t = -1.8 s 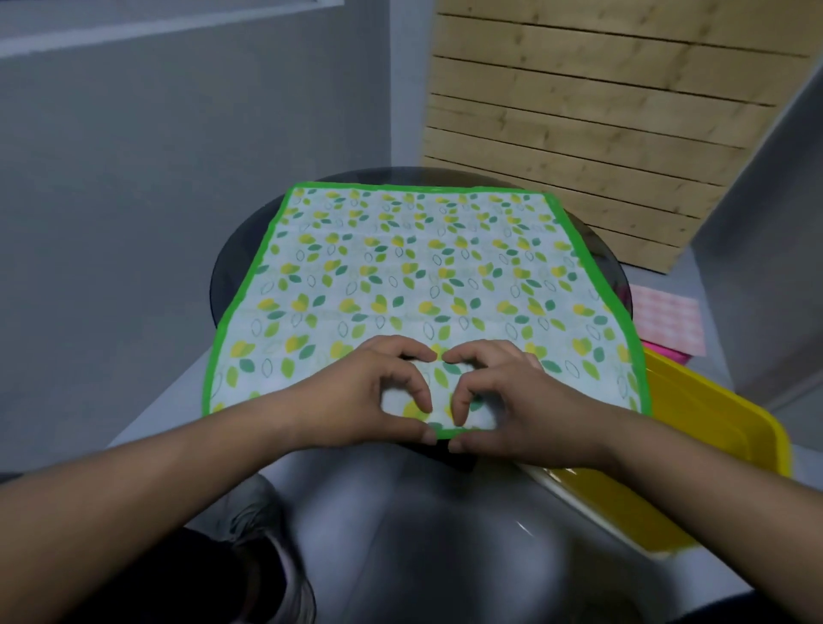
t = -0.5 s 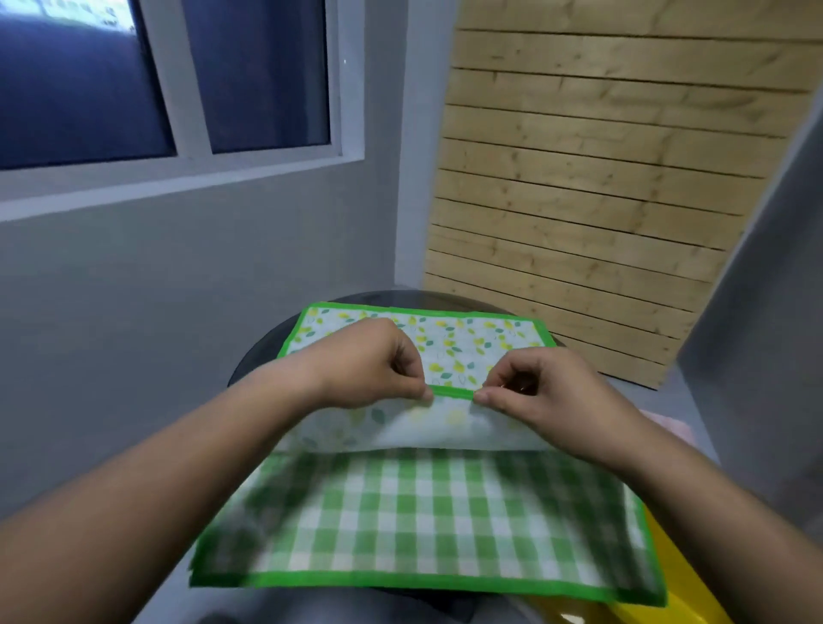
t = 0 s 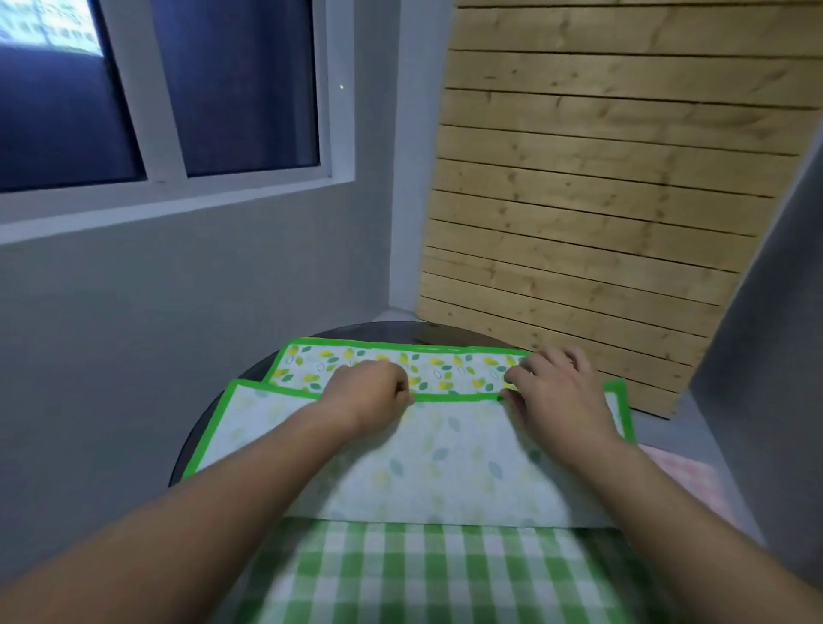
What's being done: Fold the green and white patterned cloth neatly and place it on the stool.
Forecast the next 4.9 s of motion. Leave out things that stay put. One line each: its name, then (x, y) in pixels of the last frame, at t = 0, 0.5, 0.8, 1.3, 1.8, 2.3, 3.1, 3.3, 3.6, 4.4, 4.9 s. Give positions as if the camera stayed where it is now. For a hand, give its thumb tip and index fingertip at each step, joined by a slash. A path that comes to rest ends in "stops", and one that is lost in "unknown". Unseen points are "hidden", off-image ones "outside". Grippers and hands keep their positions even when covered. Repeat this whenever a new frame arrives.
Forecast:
leaf-patterned cloth with green trim: (431, 431) (424, 431) (420, 431) (417, 430) (418, 429) (413, 431) (413, 431) (413, 431) (413, 431) (401, 439) (407, 434)
left hand: (409, 387)/(400, 400) (414, 406)/(407, 413) (407, 401)/(399, 415) (405, 400)/(403, 408) (418, 406)/(410, 398) (379, 492)/(383, 445) (394, 453)/(396, 424) (406, 456)/(403, 412) stops
right hand: (507, 394)/(516, 391) (472, 419)/(476, 407) (449, 431)/(452, 414) (443, 449)/(446, 415) (408, 506)/(418, 441) (408, 505)/(416, 440) (405, 506)/(415, 443) (415, 493)/(425, 439) (535, 443)/(550, 461) (501, 365)/(520, 356) (505, 349)/(513, 352)

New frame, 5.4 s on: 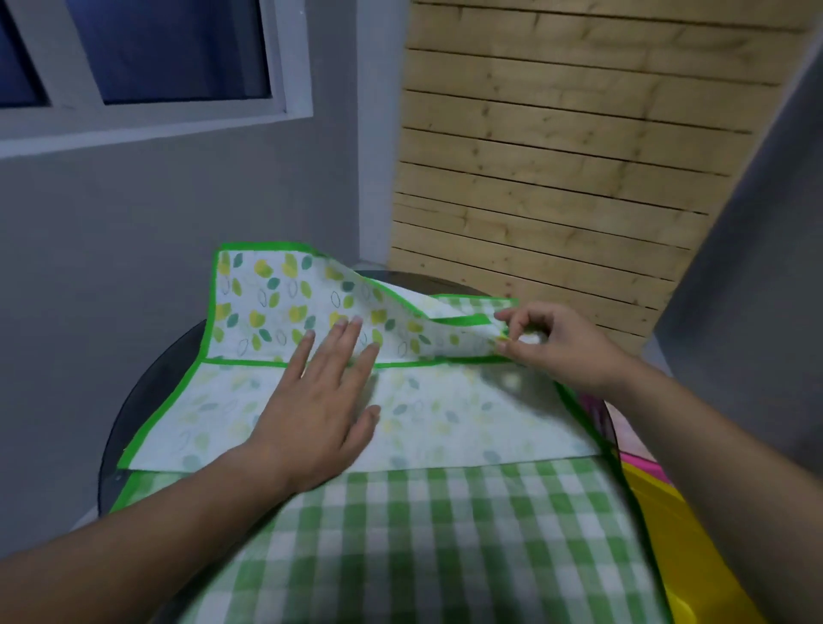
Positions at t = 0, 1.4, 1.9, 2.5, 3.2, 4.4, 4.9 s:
leaf-patterned cloth with green trim: (379, 380) (381, 420) (378, 423) (378, 423) (378, 423) (385, 429) (372, 433)
left hand: (375, 402)/(368, 345) (393, 487)/(401, 419) (392, 489)/(395, 423) (327, 396)/(310, 352) (374, 413)/(378, 368) (359, 390)/(349, 393) (342, 406)/(331, 368)
right hand: (495, 350)/(513, 349) (421, 473)/(408, 426) (397, 412)/(398, 376) (400, 412)/(398, 372) (397, 417)/(402, 373) (423, 434)/(418, 410) (408, 516)/(403, 465)

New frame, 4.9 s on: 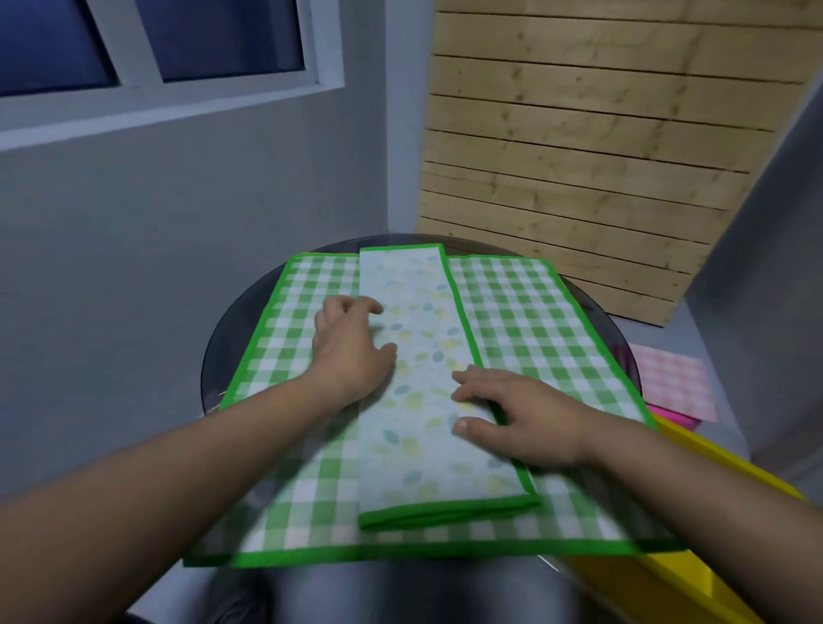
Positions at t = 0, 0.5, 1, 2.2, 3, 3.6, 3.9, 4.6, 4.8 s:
leaf-patterned cloth with green trim: (418, 367) (417, 368) (417, 376) (416, 348) (417, 317) (411, 317) stops
left hand: (392, 342)/(382, 311) (433, 547)/(431, 487) (441, 539)/(431, 488) (429, 416)/(419, 421) (397, 312)/(356, 290) (379, 340)/(356, 318) (376, 336)/(353, 310) (402, 356)/(393, 319) (399, 355)/(390, 320)
right hand: (454, 422)/(447, 389) (462, 548)/(464, 508) (460, 524)/(462, 517) (463, 433)/(469, 418) (453, 335)/(455, 327) (463, 334)/(463, 320) (462, 334)/(460, 319) (434, 332)/(454, 307) (407, 355)/(427, 312)

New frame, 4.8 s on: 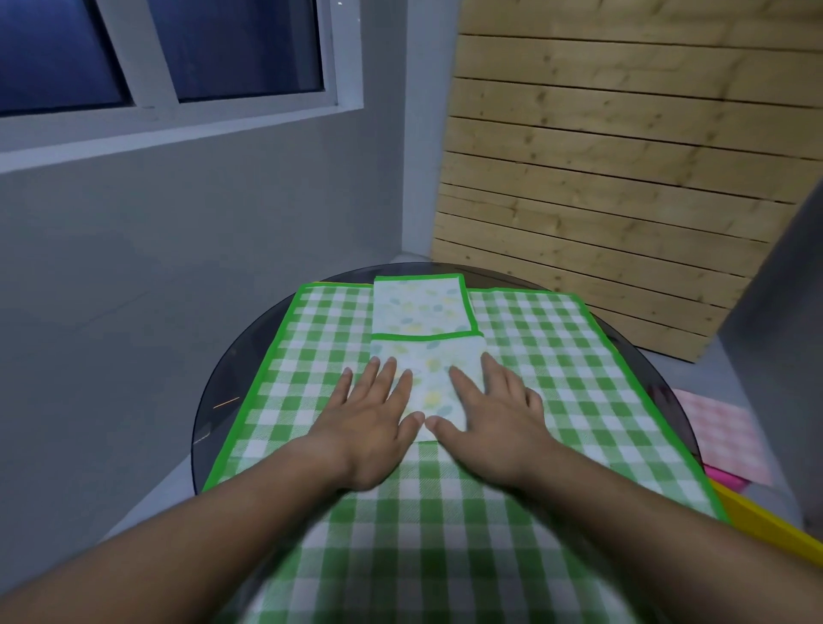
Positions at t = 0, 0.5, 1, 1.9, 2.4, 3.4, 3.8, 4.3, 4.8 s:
leaf-patterned cloth with green trim: (428, 360) (428, 360) (428, 360) (426, 363) (453, 374) (443, 378) stops
left hand: (418, 411)/(408, 366) (420, 415)/(409, 367) (428, 417)/(411, 368) (424, 404)/(435, 400) (429, 322)/(417, 316) (402, 389)/(389, 355) (411, 388)/(393, 373) (432, 401)/(426, 359) (430, 402)/(414, 356)
right hand: (427, 413)/(450, 359) (500, 415)/(487, 377) (473, 437)/(469, 436) (478, 412)/(480, 415) (502, 405)/(485, 388) (494, 398)/(491, 377) (501, 404)/(494, 382) (477, 383)/(468, 361) (492, 411)/(489, 369)

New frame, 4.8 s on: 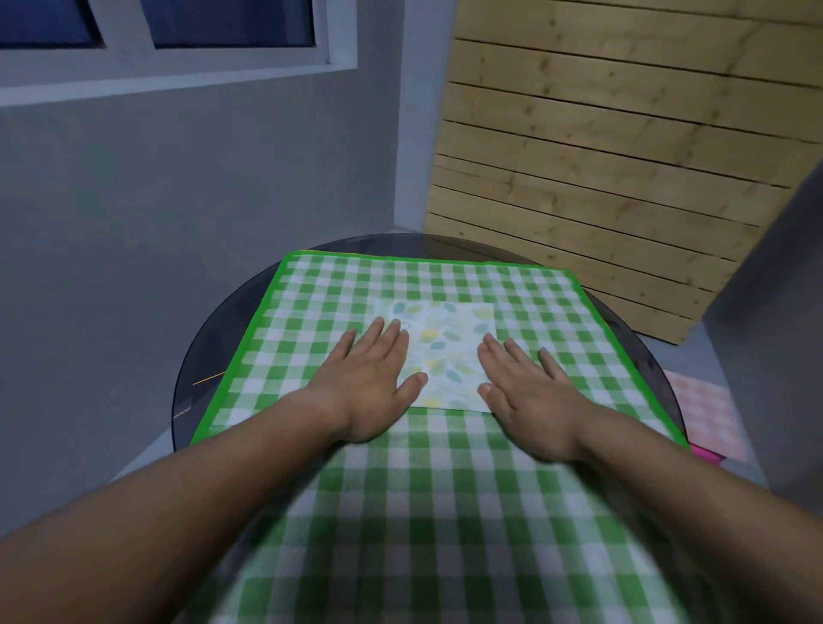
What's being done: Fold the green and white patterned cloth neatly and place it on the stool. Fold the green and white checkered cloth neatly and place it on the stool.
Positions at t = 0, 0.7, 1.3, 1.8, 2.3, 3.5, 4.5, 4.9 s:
leaf-patterned cloth with green trim: (440, 355) (437, 352) (463, 343) (744, 336) (801, 345) (712, 405) (704, 408) (704, 408)
left hand: (420, 373)/(405, 327) (404, 345)/(366, 327) (425, 327)/(385, 306) (666, 324)/(630, 300) (747, 340)/(748, 334) (705, 395)/(657, 378) (456, 590)/(447, 549) outside/(445, 570)
right hand: (483, 383)/(481, 341) (496, 336)/(514, 325) (518, 340)/(530, 320) (822, 368)/outside outside (748, 410)/(753, 412) (494, 572)/(497, 545) outside/(482, 615)

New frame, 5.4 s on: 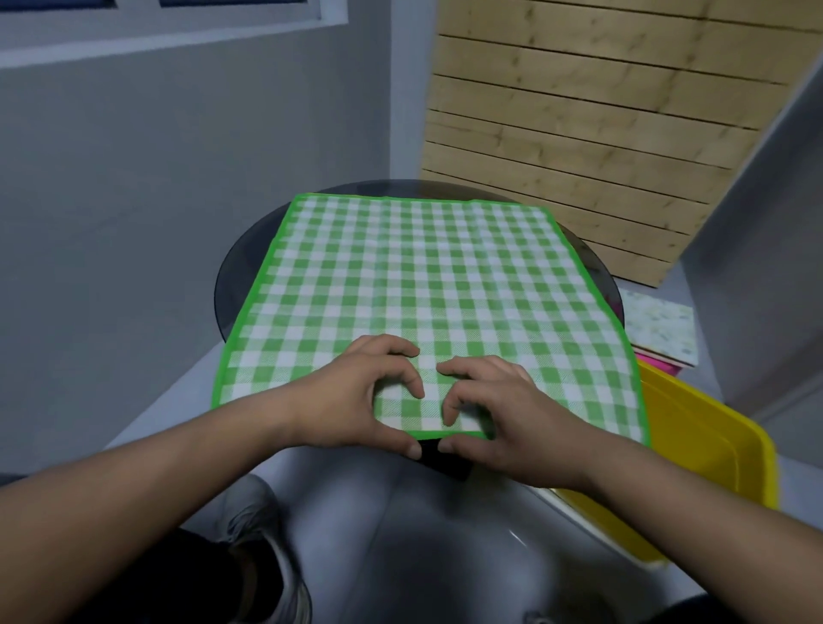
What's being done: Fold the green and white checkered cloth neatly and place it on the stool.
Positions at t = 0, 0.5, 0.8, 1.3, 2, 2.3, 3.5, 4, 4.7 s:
green and white checkered cloth: (427, 302) (426, 292) (428, 273) (435, 244) (431, 266) (431, 266) (426, 257) stops
left hand: (419, 456)/(427, 399) (430, 414)/(423, 386) (429, 350)/(424, 354) (422, 201)/(410, 201) (410, 233)/(398, 245) (410, 233)/(399, 241) (435, 287)/(426, 258) (434, 286)/(425, 258) (364, 294)/(335, 256)
right hand: (437, 449)/(446, 428) (439, 398)/(451, 398) (439, 355)/(456, 354) (486, 195)/(497, 215) (474, 237)/(478, 249) (476, 243)/(480, 248) (460, 239)/(463, 231) (443, 298)/(448, 274) (443, 300)/(448, 272)

